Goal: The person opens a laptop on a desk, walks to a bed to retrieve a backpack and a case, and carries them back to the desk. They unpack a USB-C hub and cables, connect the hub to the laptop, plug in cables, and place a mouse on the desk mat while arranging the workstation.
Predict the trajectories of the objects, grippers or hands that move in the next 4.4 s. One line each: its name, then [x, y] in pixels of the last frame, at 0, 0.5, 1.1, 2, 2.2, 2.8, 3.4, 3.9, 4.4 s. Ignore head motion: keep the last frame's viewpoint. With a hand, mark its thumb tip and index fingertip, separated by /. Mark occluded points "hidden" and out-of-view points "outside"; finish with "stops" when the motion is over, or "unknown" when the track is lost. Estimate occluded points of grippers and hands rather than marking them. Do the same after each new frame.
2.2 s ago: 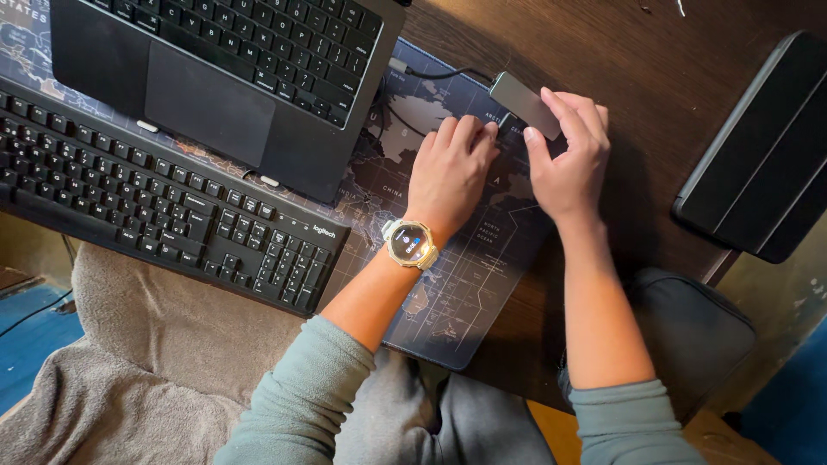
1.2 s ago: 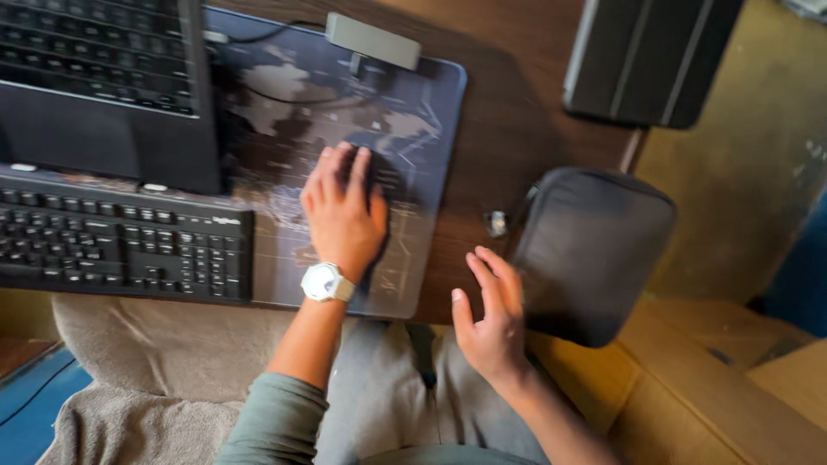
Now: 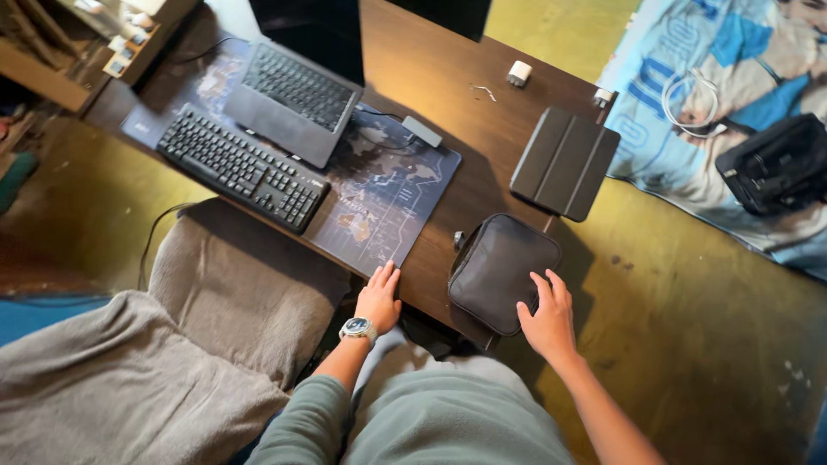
left hand: [398, 303]/[395, 270] [389, 226]/[375, 199] [392, 144]/[364, 119] [399, 212]/[392, 178] [397, 218]/[394, 184] [420, 269]/[406, 246] [429, 280]/[414, 256] [426, 278]/[410, 260] [561, 241]/[552, 229]
right hand: [521, 306]/[533, 275] [470, 249]/[479, 232] [456, 135]/[469, 140] [438, 174]/[457, 160] [437, 208]/[451, 191] [577, 300]/[578, 283] [560, 291]/[560, 277] [599, 279]/[597, 265] [732, 294]/[725, 281]

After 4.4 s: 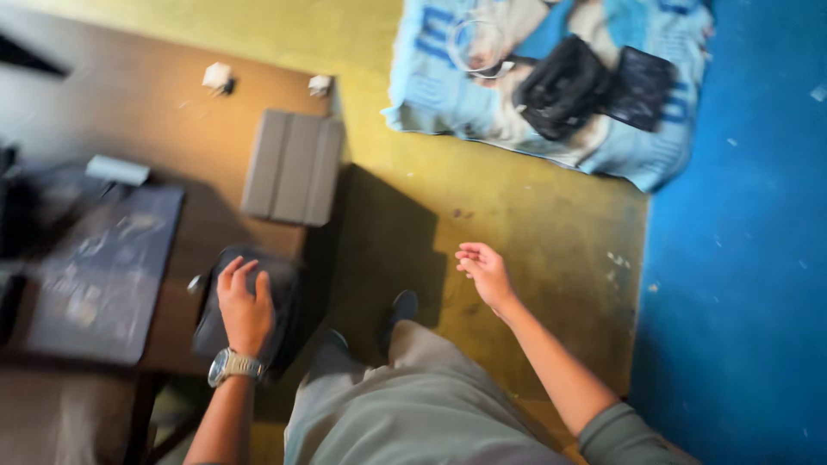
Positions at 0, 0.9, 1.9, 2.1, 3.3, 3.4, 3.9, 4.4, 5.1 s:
wooden desk drawer: hidden hidden hidden hidden [233, 332] [233, 332] [233, 334] [226, 356] [196, 382]
left hand: [263, 276]/[254, 265] [436, 142]/[440, 138] [425, 293]/[418, 289] [385, 344]/[379, 341] [235, 354]/[244, 348] [225, 349]/[238, 336] [251, 336]/[257, 330] [267, 371]/[251, 376] [238, 401]/[238, 397]
right hand: [465, 260]/[462, 247] [556, 168]/[555, 161] [462, 153]/[451, 151] [429, 203]/[418, 202] [202, 388]/[184, 391] [198, 403]/[183, 406] [219, 421]/[210, 423] [224, 416]/[216, 417] [247, 418]/[244, 416]

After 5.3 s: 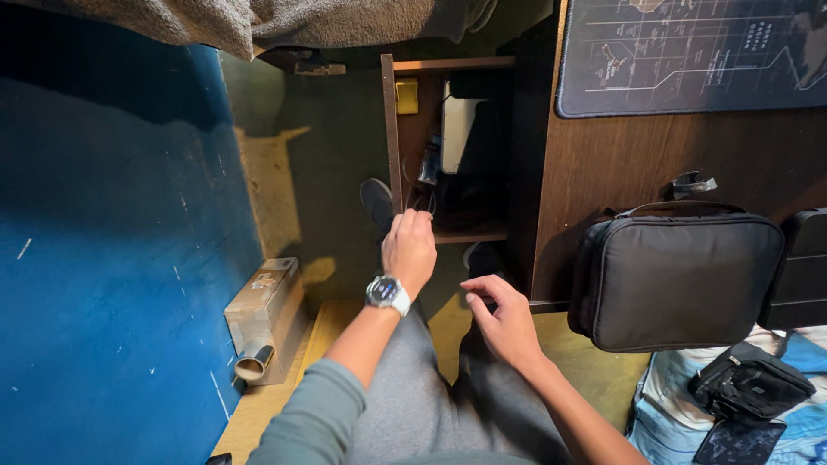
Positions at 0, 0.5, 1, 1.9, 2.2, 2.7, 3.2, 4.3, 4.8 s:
black wired mouse with its cable: [421, 204] [445, 211] [454, 212] [481, 250] [462, 253] [449, 299] [434, 322] hidden [497, 318]
flat black and white case: [469, 132] [469, 132] [469, 132] [475, 151] [471, 178] [467, 180] [467, 180] [461, 156] [463, 130]
left hand: [426, 223]/[428, 221] [459, 249]/[454, 254] [475, 260]/[467, 265] [460, 159]/[459, 152] [459, 203]/[452, 182] [419, 191]/[424, 170] [430, 189]/[433, 182] [486, 222]/[459, 222] [480, 254]/[480, 244]
right hand: [470, 295]/[467, 284] [487, 227]/[464, 229] [458, 221]/[448, 208] [482, 268]/[476, 263] [471, 262]/[461, 261] [464, 316]/[457, 324] [472, 365]/[471, 367] unknown

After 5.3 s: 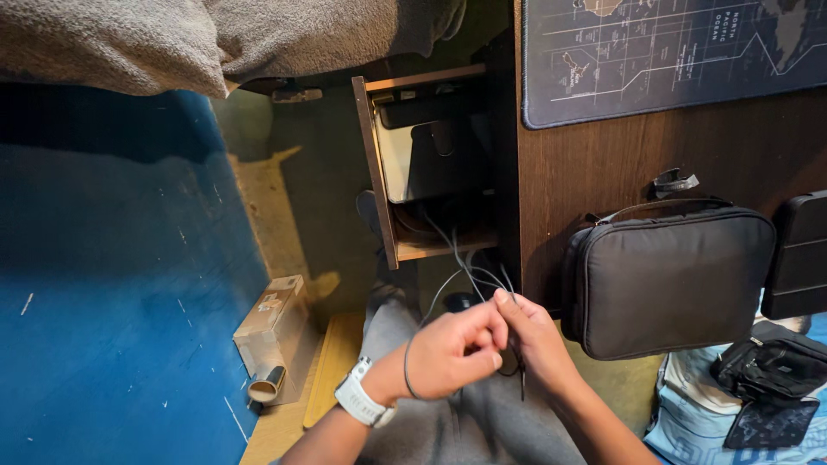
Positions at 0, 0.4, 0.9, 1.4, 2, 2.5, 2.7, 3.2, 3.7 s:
wooden desk drawer: [425, 167] [425, 167] [424, 167] [462, 161] hidden hidden hidden hidden hidden
black wired mouse with its cable: [460, 305] [468, 320] [457, 359] [447, 403] outside outside outside outside hidden
left hand: [496, 361]/[494, 347] [427, 371]/[435, 382] [391, 247]/[377, 214] [445, 236]/[441, 207] [501, 400]/[545, 361] outside unknown
right hand: [497, 294]/[492, 318] [499, 358]/[525, 353] [513, 436]/[545, 432] outside/[538, 464] outside unknown

